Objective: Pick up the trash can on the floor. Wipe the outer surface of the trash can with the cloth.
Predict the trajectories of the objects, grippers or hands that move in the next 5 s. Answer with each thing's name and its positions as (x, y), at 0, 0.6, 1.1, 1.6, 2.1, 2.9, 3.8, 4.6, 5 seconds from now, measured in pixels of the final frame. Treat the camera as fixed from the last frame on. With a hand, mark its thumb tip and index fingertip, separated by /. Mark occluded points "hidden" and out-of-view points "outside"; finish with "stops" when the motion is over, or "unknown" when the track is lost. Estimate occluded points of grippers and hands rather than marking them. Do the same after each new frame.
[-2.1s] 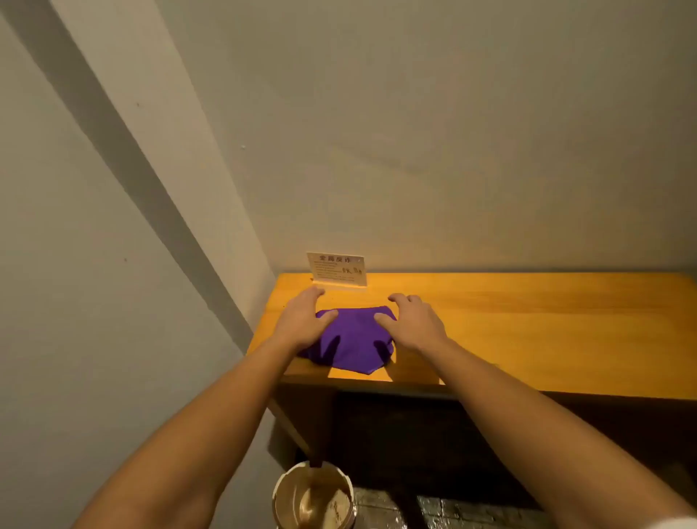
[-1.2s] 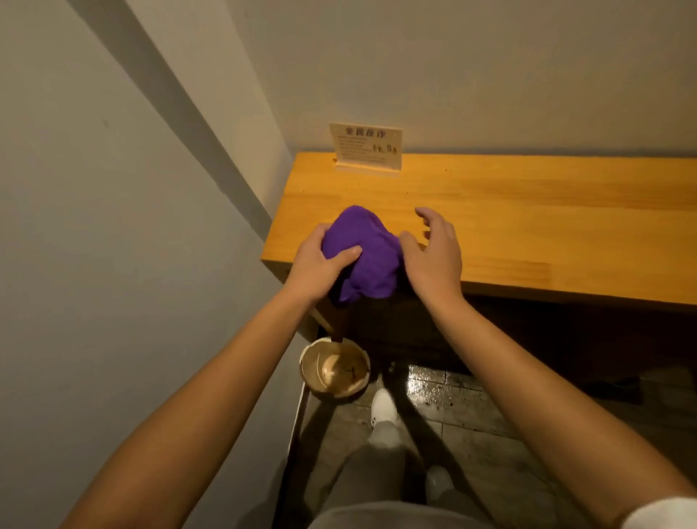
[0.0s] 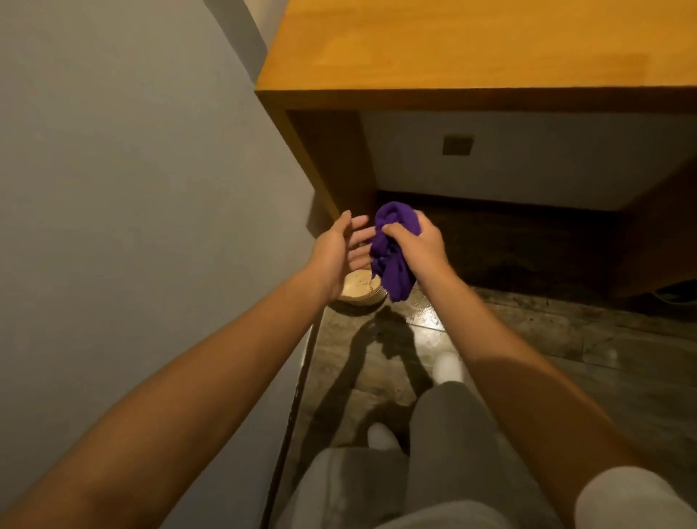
purple cloth: (393, 250) (398, 257) (407, 262) (383, 278) (375, 282) (400, 291) (372, 290) (391, 272) (379, 264)
cream plastic trash can: (358, 288) (346, 277) (369, 286) (365, 298) (364, 295) (366, 295) (370, 294) (368, 286) (363, 290)
left hand: (344, 218)/(367, 223) (382, 286)/(374, 274) (355, 289)/(360, 285) (352, 286)/(355, 288) (342, 282)/(353, 287) (355, 285)/(363, 294) (347, 280)/(363, 285) (363, 286)/(370, 289) (342, 280)/(350, 280)
right hand: (382, 225)/(389, 212) (394, 242)/(397, 239) (409, 246)/(407, 246) (384, 267)/(379, 265) (366, 280)/(372, 271) (396, 272)/(397, 279) (360, 292)/(364, 279) (387, 270)/(392, 264) (388, 273)/(395, 265)

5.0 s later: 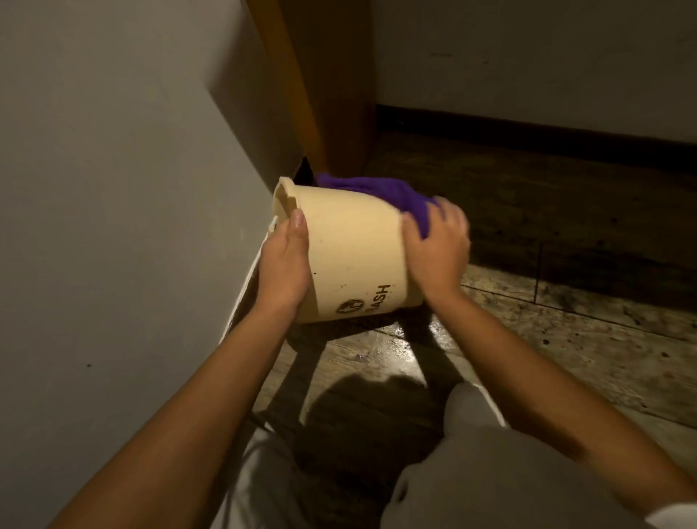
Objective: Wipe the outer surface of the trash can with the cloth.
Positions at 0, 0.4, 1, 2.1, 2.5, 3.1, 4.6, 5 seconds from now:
purple cloth: (390, 196) (346, 235) (437, 224) (431, 245) (391, 228) (378, 240) (360, 228) (435, 244)
cream plastic trash can: (348, 253) (374, 269) (367, 284) (352, 287) (344, 289) (343, 268) (357, 262) (345, 258)
left hand: (297, 211)/(320, 218) (301, 218)/(321, 222) (297, 219)/(318, 232) (291, 227)/(304, 236) (277, 230)/(297, 242) (309, 235)/(323, 230) (293, 226)/(327, 229) (263, 226)/(292, 239)
right hand: (409, 216)/(422, 207) (319, 230)/(322, 231) (437, 221)/(446, 217) (403, 239)/(405, 227) (386, 246)/(390, 229) (378, 217)/(385, 231) (345, 233)/(351, 211) (433, 211)/(444, 205)

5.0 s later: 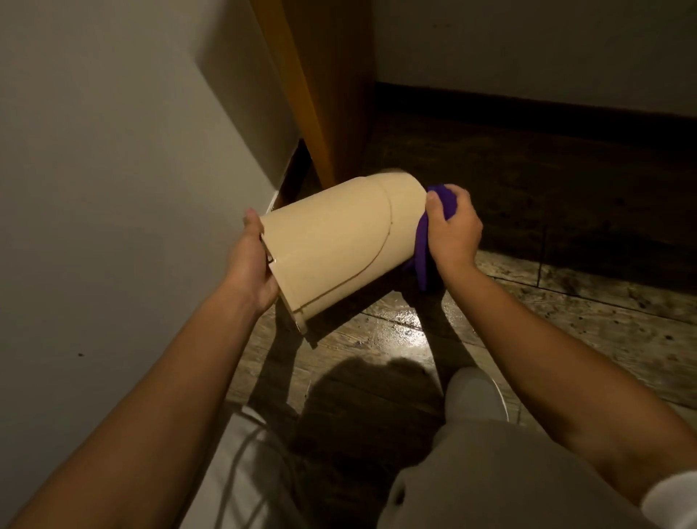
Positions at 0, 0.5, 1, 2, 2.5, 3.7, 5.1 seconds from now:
purple cloth: (433, 229) (409, 199) (342, 220) (336, 221) (438, 246) (311, 234) (420, 206)
cream plastic trash can: (341, 244) (331, 250) (358, 246) (359, 245) (347, 256) (341, 256) (338, 265)
left hand: (254, 211)/(285, 225) (264, 205)/(294, 218) (261, 197)/(303, 200) (260, 199)/(303, 205) (252, 212)/(287, 224) (270, 210)/(313, 211) (276, 219)/(303, 227)
right hand: (432, 193)/(443, 188) (395, 196)/(400, 176) (282, 205)/(281, 188) (297, 235)/(299, 214) (430, 237)/(441, 226) (292, 225)/(288, 201) (409, 204)/(420, 189)

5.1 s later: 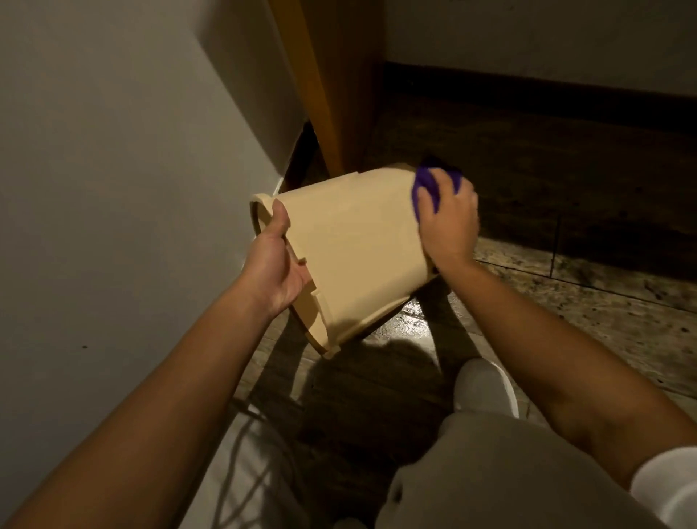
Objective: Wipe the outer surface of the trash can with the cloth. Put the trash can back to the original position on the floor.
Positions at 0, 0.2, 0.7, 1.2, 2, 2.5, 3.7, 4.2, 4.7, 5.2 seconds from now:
purple cloth: (433, 191) (442, 200) (341, 199) (408, 226) (372, 203) (418, 175) (416, 261) (464, 221) (475, 146) hidden
cream plastic trash can: (348, 253) (353, 251) (325, 257) (327, 263) (370, 240) (362, 234) (322, 186) (339, 188) stops
left hand: (284, 205)/(311, 214) (291, 187)/(324, 193) (311, 207)/(333, 201) (377, 303)/(376, 263) (315, 229)/(323, 212) (316, 219)/(321, 202) (345, 174)/(378, 211) (258, 233)/(274, 219) (323, 177)/(322, 157) unknown
right hand: (422, 189)/(433, 173) (440, 172)/(455, 152) (333, 208)/(330, 183) (401, 223)/(403, 203) (362, 228)/(364, 196) (406, 183)/(411, 157) (369, 187)/(391, 203) (406, 158)/(421, 178) (455, 90)/(477, 93) unknown

